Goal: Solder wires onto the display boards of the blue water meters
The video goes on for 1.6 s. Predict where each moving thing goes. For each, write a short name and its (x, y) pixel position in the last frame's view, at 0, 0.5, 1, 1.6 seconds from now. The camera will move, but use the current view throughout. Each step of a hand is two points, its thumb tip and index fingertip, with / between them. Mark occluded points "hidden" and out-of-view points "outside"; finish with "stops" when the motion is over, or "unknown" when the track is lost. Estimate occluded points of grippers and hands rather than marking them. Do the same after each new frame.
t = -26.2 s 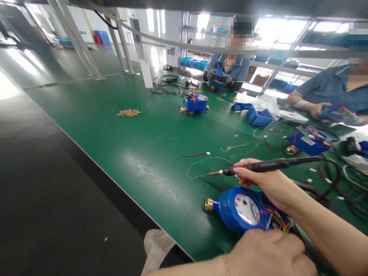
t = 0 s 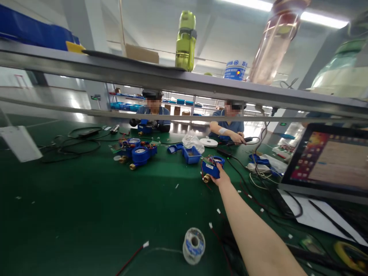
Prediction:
blue water meter with display board and white label: (212, 168) (192, 172) outside outside
right hand: (217, 165)/(215, 167) (202, 169)/(199, 170) outside outside

